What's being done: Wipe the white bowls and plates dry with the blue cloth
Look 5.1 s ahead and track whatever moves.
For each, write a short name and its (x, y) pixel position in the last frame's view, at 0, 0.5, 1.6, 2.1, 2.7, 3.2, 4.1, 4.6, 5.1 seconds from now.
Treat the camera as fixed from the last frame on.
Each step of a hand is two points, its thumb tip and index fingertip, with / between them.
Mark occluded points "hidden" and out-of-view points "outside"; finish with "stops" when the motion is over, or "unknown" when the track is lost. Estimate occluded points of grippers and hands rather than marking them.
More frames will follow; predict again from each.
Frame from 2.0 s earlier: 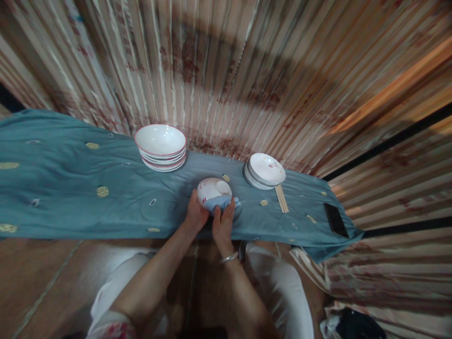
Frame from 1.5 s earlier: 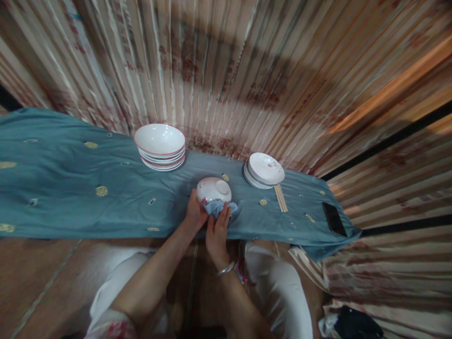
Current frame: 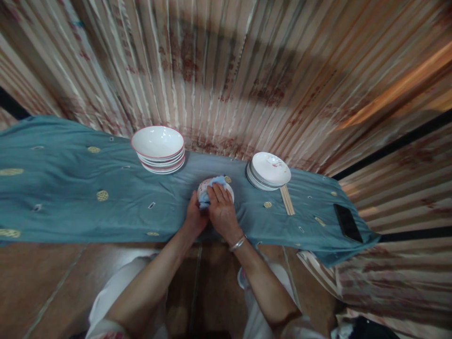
white bowl with floral pattern: (215, 193) (214, 191) (231, 191) (235, 193) (232, 200) (235, 205) (233, 207) (238, 203) (237, 204)
light blue cloth: (213, 188) (213, 191) (248, 200) (245, 201) (254, 202) (245, 197) (228, 193) (217, 198) (229, 220)
left hand: (198, 191)/(209, 186) (197, 192)/(209, 185) (231, 197)/(228, 190) (233, 203)/(232, 203) (230, 216)/(231, 220) (225, 219)/(232, 201) (233, 227)/(218, 197) (232, 226)/(220, 202) (232, 225)/(219, 197)
right hand: (211, 201)/(206, 187) (215, 198)/(216, 182) (254, 198)/(247, 195) (252, 199)/(247, 198) (259, 196)/(252, 193) (251, 195)/(247, 192) (232, 188)/(226, 183) (220, 208)/(209, 207) (233, 226)/(222, 228)

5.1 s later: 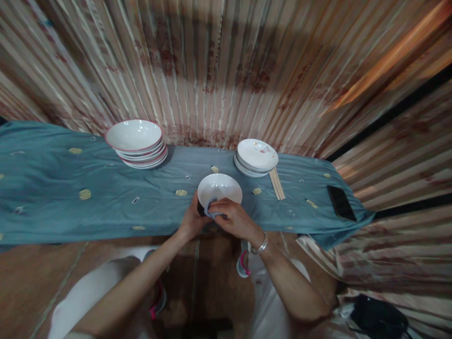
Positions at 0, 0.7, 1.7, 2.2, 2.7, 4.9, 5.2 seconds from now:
white bowl with floral pattern: (220, 192) (219, 193) (258, 196) stops
white bowl with red rim: (134, 136) (134, 136) (134, 136) (134, 136) (134, 136) (183, 168) (188, 184)
light blue cloth: (211, 208) (246, 201) hidden hidden (272, 192) (191, 204) (198, 216)
left hand: (217, 213)/(203, 187) (218, 213)/(203, 186) (254, 216)/(242, 191) (255, 218)/(243, 192) (232, 202)/(221, 179) (165, 181)/(163, 172) (174, 194)/(171, 188)
right hand: (216, 214)/(205, 217) (248, 201)/(243, 196) (277, 202)/(269, 197) (282, 202)/(273, 196) (278, 191)/(267, 181) (197, 185)/(205, 171) unknown

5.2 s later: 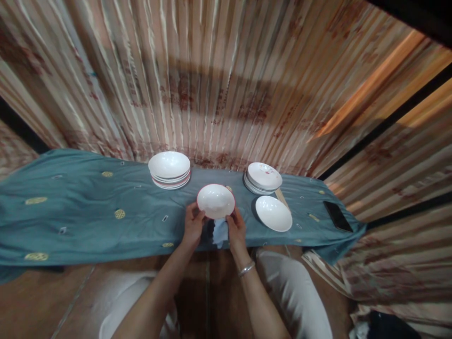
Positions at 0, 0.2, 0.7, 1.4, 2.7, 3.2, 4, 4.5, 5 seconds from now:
white bowl with red rim: (215, 202) (218, 205) (215, 203) (221, 203) (226, 203) stops
light blue cloth: (223, 230) (227, 237) (220, 198) (213, 210) (230, 193) (231, 205) (221, 217) (219, 206) (222, 197)
left hand: (206, 210)/(199, 205) (207, 212)/(200, 206) (206, 208)/(202, 204) (208, 202)/(206, 197) (220, 206)/(212, 195) (221, 205)/(214, 196) (217, 203)/(211, 196) (216, 203)/(214, 195) (220, 204)/(216, 195)

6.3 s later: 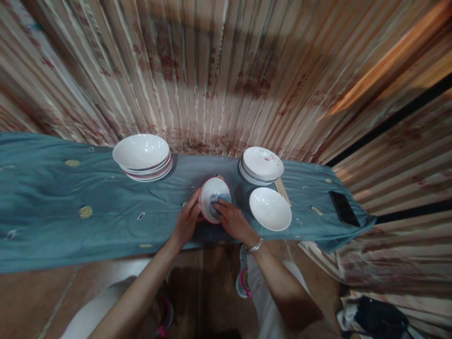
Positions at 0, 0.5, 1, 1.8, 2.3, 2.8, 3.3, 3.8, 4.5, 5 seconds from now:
light blue cloth: (220, 202) (207, 209) (205, 199) (221, 191) (222, 202) (219, 217) (207, 223) (202, 211) (206, 191) (213, 183)
left hand: (202, 201)/(201, 188) (202, 201)/(201, 188) (202, 202)/(200, 189) (203, 203)/(201, 189) (203, 203)/(201, 189) (203, 202)/(201, 189) (201, 202)/(201, 189) (197, 200)/(201, 190) (206, 207)/(203, 189) (210, 210)/(204, 189)
right hand: (222, 215)/(211, 206) (215, 218)/(201, 207) (209, 209)/(200, 196) (218, 202)/(212, 193) (224, 212)/(215, 205) (220, 222)/(211, 214) (207, 224)/(202, 212) (202, 213)/(199, 196) (208, 192)/(206, 179) (216, 185)/(212, 174)

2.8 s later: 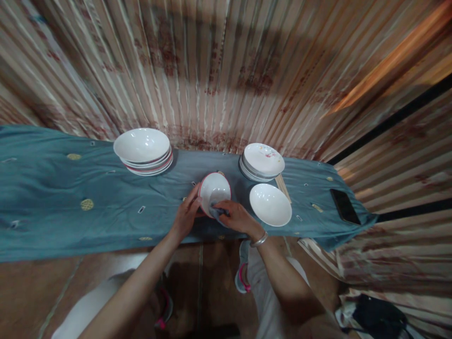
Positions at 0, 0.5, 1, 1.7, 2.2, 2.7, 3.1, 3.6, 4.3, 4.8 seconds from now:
light blue cloth: (218, 212) (207, 217) (201, 205) (206, 186) (213, 177) (221, 184) (224, 192) (225, 204) (217, 213) (210, 209)
left hand: (203, 196)/(201, 183) (201, 196)/(201, 183) (196, 194)/(201, 184) (206, 200)/(203, 184) (209, 204)/(204, 184) stops
right hand: (220, 216)/(210, 209) (207, 218)/(201, 206) (201, 207)/(199, 190) (208, 187)/(206, 174) (216, 180)/(212, 169) (226, 183)/(225, 177) (231, 193)/(231, 190) (230, 205)/(229, 207) (221, 212)/(222, 215) (214, 209)/(210, 211)

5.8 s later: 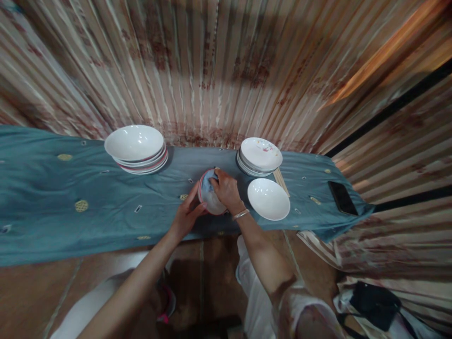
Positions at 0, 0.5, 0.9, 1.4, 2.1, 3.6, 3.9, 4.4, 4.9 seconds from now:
light blue cloth: (210, 181) (211, 188) (212, 194) (208, 197) (204, 190) (215, 197) (215, 209) (207, 195) (206, 182)

